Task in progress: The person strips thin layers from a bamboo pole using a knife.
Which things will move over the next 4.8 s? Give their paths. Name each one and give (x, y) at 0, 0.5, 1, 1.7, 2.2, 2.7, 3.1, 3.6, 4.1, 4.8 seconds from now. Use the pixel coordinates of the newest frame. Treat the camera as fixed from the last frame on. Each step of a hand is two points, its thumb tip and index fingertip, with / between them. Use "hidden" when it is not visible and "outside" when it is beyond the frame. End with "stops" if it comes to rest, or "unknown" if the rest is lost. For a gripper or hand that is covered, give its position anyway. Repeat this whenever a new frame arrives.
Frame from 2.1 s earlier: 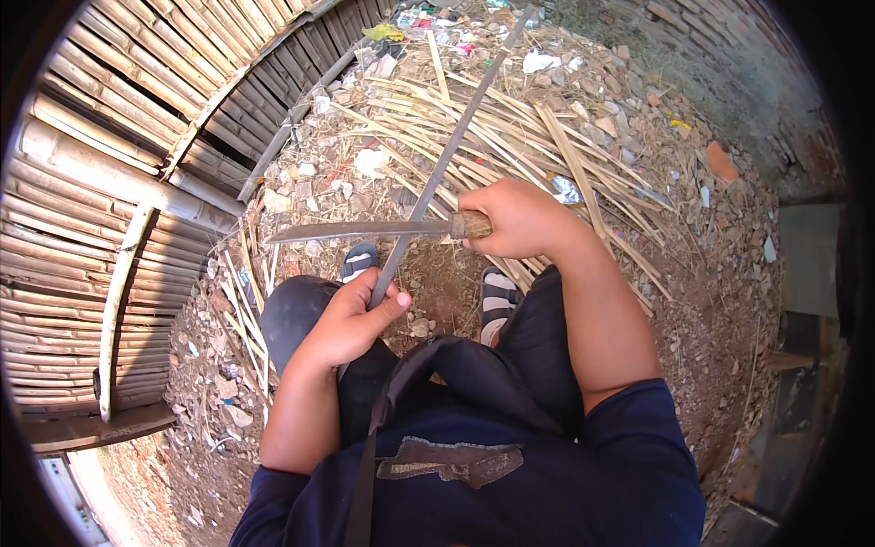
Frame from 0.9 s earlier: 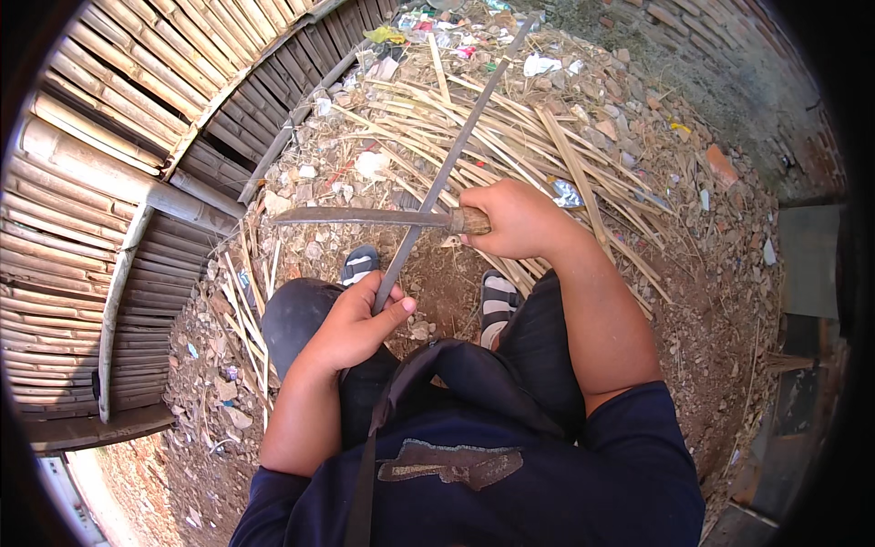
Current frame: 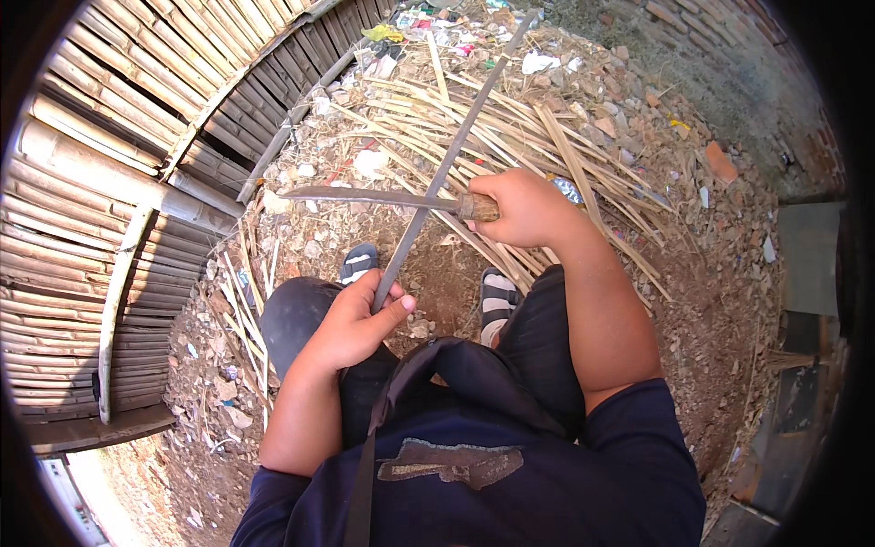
long knife with wooden handle: (391, 198) (389, 188) (384, 221) (414, 146) (402, 176) (392, 200) (392, 200) (390, 201) (386, 206) (398, 185)
right hand: (473, 230)/(478, 209) (474, 222)/(480, 201) (477, 239)/(481, 217) (487, 204)/(493, 181) (485, 219)/(492, 203) (479, 234)/(481, 212) (478, 234)/(481, 214) (476, 233)/(479, 216) (470, 238)/(477, 219) (477, 224)/(482, 205)

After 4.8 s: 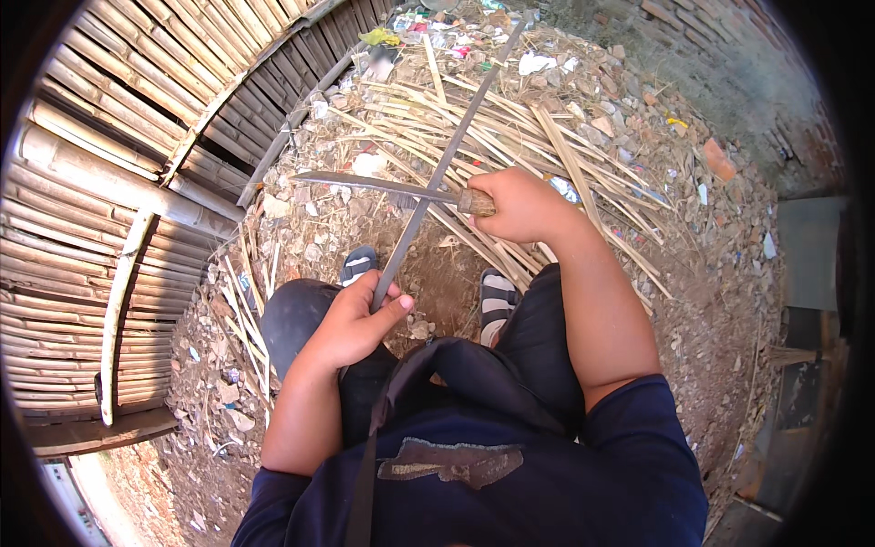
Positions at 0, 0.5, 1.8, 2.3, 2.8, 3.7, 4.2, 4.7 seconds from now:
long knife with wooden handle: (395, 187) (384, 206) (365, 228) (371, 211) (386, 171) (419, 127) (359, 221) (369, 206)
right hand: (474, 225)/(479, 206) (479, 226)/(480, 207) (459, 242)/(466, 225) (466, 237)/(463, 219) (467, 216)/(475, 195) (476, 190)/(484, 174) (454, 237)/(448, 216) (455, 232)/(454, 210)

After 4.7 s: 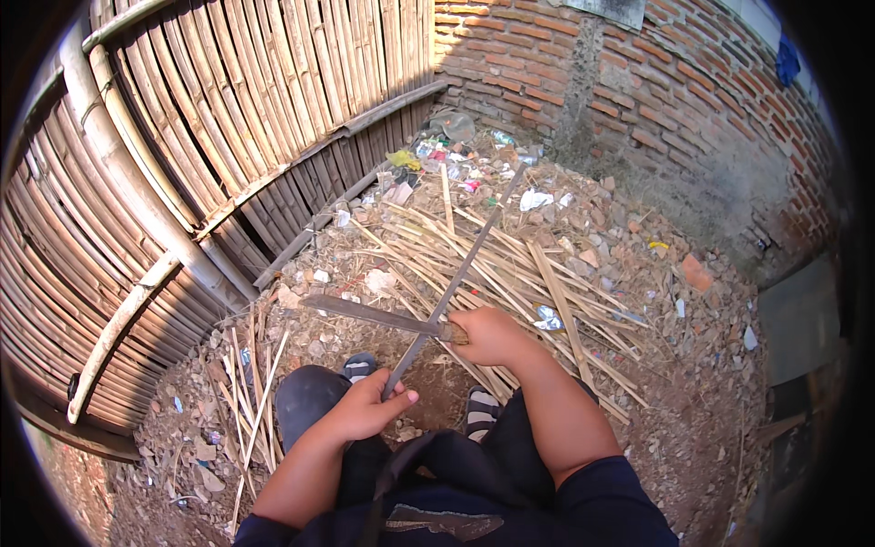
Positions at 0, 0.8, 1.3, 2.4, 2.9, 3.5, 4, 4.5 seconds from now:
long knife with wooden handle: (386, 317) (391, 310) (389, 311) (389, 316) (409, 294) (397, 316) (385, 335) (402, 300)

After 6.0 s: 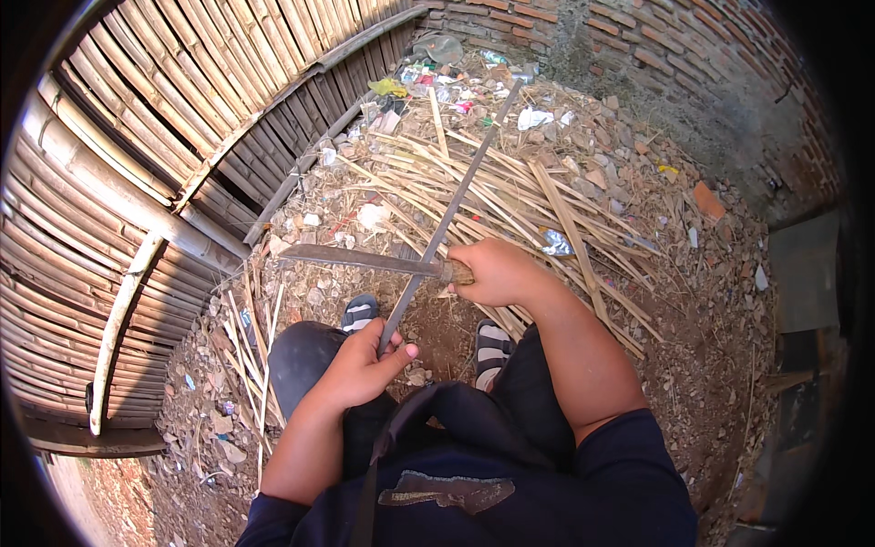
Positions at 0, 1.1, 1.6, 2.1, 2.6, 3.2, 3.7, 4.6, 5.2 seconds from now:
long knife with wooden handle: (377, 261) (393, 234) (416, 189) (424, 181) (418, 184) (408, 196) (410, 195) (380, 236) (377, 243)
right hand: (455, 292)/(460, 275) (470, 275)/(469, 259) (473, 248)/(473, 231) (469, 245)/(471, 226) (468, 246)/(471, 230) (467, 252)/(471, 236) (471, 254)/(474, 238) (457, 272)/(460, 254) (454, 276)/(453, 257)

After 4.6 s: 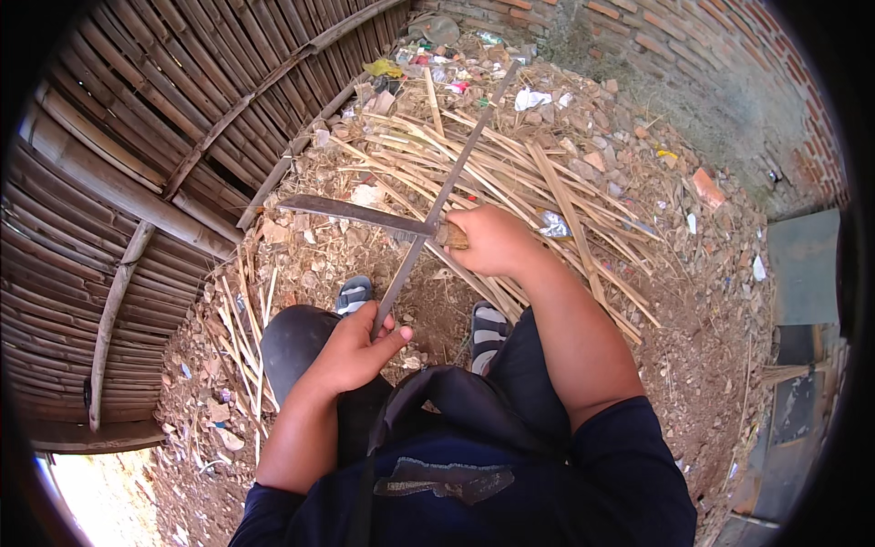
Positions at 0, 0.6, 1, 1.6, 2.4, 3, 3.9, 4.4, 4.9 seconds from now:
long knife with wooden handle: (375, 216) (371, 223) (371, 226) (369, 232) (370, 233) (372, 235) (386, 213) (376, 239) (384, 226)
right hand: (454, 253)/(456, 234) (451, 257)/(450, 237) (453, 257)/(448, 237) (449, 262)/(447, 244) (446, 268)/(444, 245) (446, 270)/(448, 249) (458, 253)/(462, 236) stops

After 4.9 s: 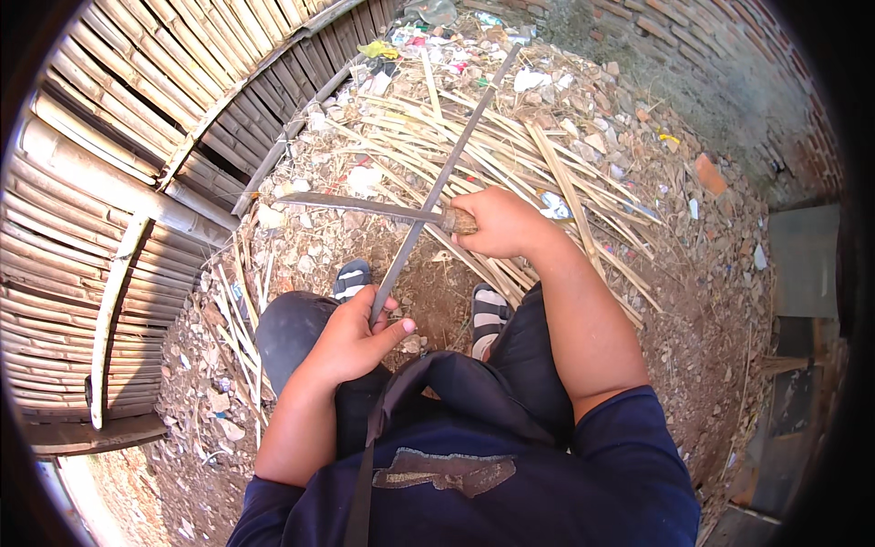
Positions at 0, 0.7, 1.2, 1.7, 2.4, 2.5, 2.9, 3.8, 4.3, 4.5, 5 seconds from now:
long knife with wooden handle: (379, 208) (378, 206) (376, 208) (375, 208) (374, 208) (374, 208) (373, 205) (381, 204) (404, 159) (372, 218) (376, 206)
right hand: (459, 241)/(461, 224) (456, 244)/(464, 228) (453, 247)/(459, 229) (452, 248)/(458, 230) (452, 247)/(460, 231) (452, 247)/(460, 231) (451, 249)/(462, 230) (459, 243)/(465, 222) (462, 220)/(466, 203) (459, 240)/(461, 225) (458, 244)/(458, 228)

